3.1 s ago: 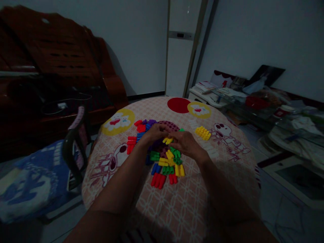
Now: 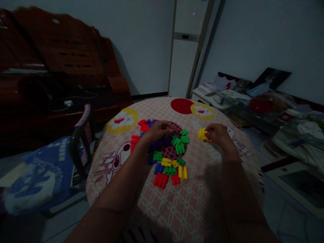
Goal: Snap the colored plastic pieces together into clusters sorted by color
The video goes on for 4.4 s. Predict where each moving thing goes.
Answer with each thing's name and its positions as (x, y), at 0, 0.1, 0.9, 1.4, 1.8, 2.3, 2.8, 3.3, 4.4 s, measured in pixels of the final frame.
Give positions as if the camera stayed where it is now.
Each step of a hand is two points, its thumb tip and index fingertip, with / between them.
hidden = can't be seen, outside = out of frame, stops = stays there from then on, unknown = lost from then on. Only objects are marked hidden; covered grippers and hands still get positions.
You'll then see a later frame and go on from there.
yellow plastic piece: hidden hidden hidden (167, 131) (174, 131) (197, 129) (199, 131) hidden hidden
yellow plastic piece: (166, 162) (166, 162) (166, 162) (166, 162) (166, 162) (166, 162) (166, 162) (166, 162) (191, 135)
left hand: (173, 131)/(173, 130) (174, 132)/(174, 131) (159, 135)/(159, 132) (168, 133)/(165, 131) (176, 128)/(171, 130) (177, 130)/(174, 131) (176, 132)/(174, 132) (165, 135)/(168, 134) (167, 133)/(168, 134)
right hand: (205, 135)/(204, 132) (207, 136)/(205, 135) (206, 132)/(205, 131) (177, 138)/(177, 132) (173, 136)/(172, 133) (196, 129)/(197, 130) (198, 131)/(201, 130) (205, 125)/(204, 126) (193, 134)/(190, 134)

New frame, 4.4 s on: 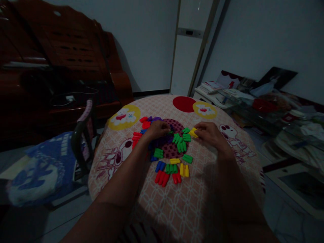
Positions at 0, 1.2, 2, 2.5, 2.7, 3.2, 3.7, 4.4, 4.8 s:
yellow plastic piece: (175, 161) (175, 161) (173, 162) (173, 155) (191, 138) (203, 137) hidden hidden hidden
yellow plastic piece: (184, 170) (184, 170) (184, 170) (184, 170) (184, 170) (184, 170) (184, 170) (187, 177) (191, 173)
right hand: (195, 133)/(193, 132) (200, 135)/(200, 134) (179, 160)/(177, 159) (175, 155)/(173, 153) (191, 141)/(189, 139) (205, 139)/(205, 137) (191, 150)/(192, 149) (180, 173)/(178, 168) (193, 170)/(192, 168)

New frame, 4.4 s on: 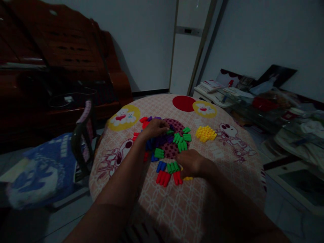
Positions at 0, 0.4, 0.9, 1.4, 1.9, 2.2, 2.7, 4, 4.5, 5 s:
yellow plastic piece: (188, 177) (192, 172) (211, 141) (214, 143) (213, 142) (210, 139) hidden hidden hidden hidden
left hand: (168, 130)/(169, 130) (168, 129)/(169, 129) (168, 129)/(169, 129) (167, 129)/(168, 129) (167, 127)/(167, 127) (166, 126)/(167, 126) (162, 123)/(163, 121) (183, 134)/(184, 132) unknown
right hand: (181, 173)/(179, 168) (194, 169)/(193, 168) (210, 145)/(212, 142) (215, 142)/(217, 146) (214, 146)/(216, 145) (209, 144)/(211, 146) (214, 143)/(213, 143) (226, 138)/(228, 135) unknown

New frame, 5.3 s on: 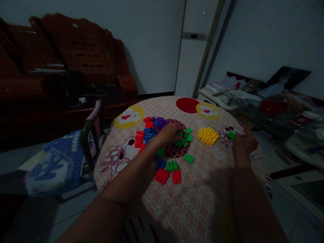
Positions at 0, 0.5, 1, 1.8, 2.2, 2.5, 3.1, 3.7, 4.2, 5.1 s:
green plastic piece: hidden (189, 139) (216, 121) (237, 135) (238, 135) (238, 135) (238, 135) hidden hidden hidden
green plastic piece: hidden hidden hidden hidden (179, 134) (181, 135) (193, 132) (231, 134) hidden hidden
green plastic piece: hidden hidden hidden (184, 142) (184, 142) (184, 142) (184, 142) (184, 142) (187, 138) (227, 139)
left hand: (180, 138)/(183, 135) (182, 140)/(183, 136) (187, 133)/(187, 129) (179, 134)/(183, 130) (175, 131)/(180, 127) (177, 139)/(182, 135) (189, 136)/(189, 135) (180, 145)/(185, 140) (183, 141)/(183, 137) (189, 150)/(189, 148)
right hand: (238, 134)/(242, 130) (190, 133)/(190, 132) (211, 126)/(214, 124) (239, 138)/(238, 136) (244, 136)/(243, 131) (223, 129)/(219, 127) (196, 134)/(193, 132) (231, 137)/(230, 135) (208, 130)/(206, 132) (241, 138)/(241, 138)

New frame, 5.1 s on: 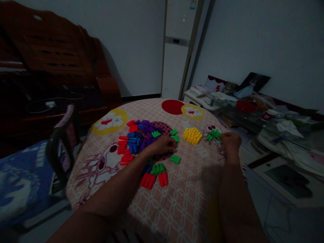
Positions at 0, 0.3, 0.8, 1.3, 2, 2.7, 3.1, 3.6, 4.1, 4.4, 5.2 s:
green plastic piece: (155, 134) (155, 134) (155, 134) (155, 134) (156, 132) (157, 130) (160, 133) (180, 140) (218, 137) (217, 135) hidden
green plastic piece: (175, 159) (175, 159) (175, 159) (175, 159) (175, 159) (175, 159) (175, 159) (175, 159) (175, 159) (177, 159) (180, 149)
left hand: (175, 151)/(175, 149) (175, 151)/(176, 150) (175, 152)/(176, 150) (174, 152)/(176, 150) (162, 135)/(162, 133) (154, 132)/(154, 131) (160, 136)/(159, 129) (177, 144)/(182, 134) (171, 161)/(174, 158) (171, 161)/(175, 158) (176, 146)/(176, 144)
right hand: (221, 135)/(221, 136) (221, 138)/(221, 137) (210, 141)/(210, 139) (213, 134)/(212, 135) (217, 133)/(217, 131) (217, 131)/(215, 128) (209, 129)/(208, 127) (183, 137)/(183, 138) (219, 137)/(220, 138) (218, 138)/(219, 138) (178, 145)/(180, 144)

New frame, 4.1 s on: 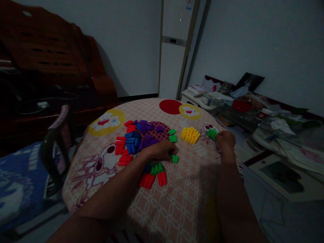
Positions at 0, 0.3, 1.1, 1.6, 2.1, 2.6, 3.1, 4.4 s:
green plastic piece: (175, 159) (175, 159) (178, 148) (203, 130) (217, 137) hidden hidden hidden
green plastic piece: (173, 138) (173, 138) (173, 138) (173, 138) (173, 138) (173, 138) (175, 140) (213, 135)
left hand: (169, 161)/(173, 157) (170, 161)/(173, 158) (174, 145)/(174, 143) (174, 140)/(174, 140) (173, 141)/(173, 141) (169, 138)/(172, 135) (171, 141)/(174, 139) (172, 141)/(175, 140)
right hand: (216, 136)/(217, 137) (215, 137)/(216, 137) (176, 144)/(178, 143) (204, 130)/(203, 127) (222, 135)/(221, 135) (224, 131)/(222, 132) (182, 133)/(181, 133) (214, 133)/(213, 135)

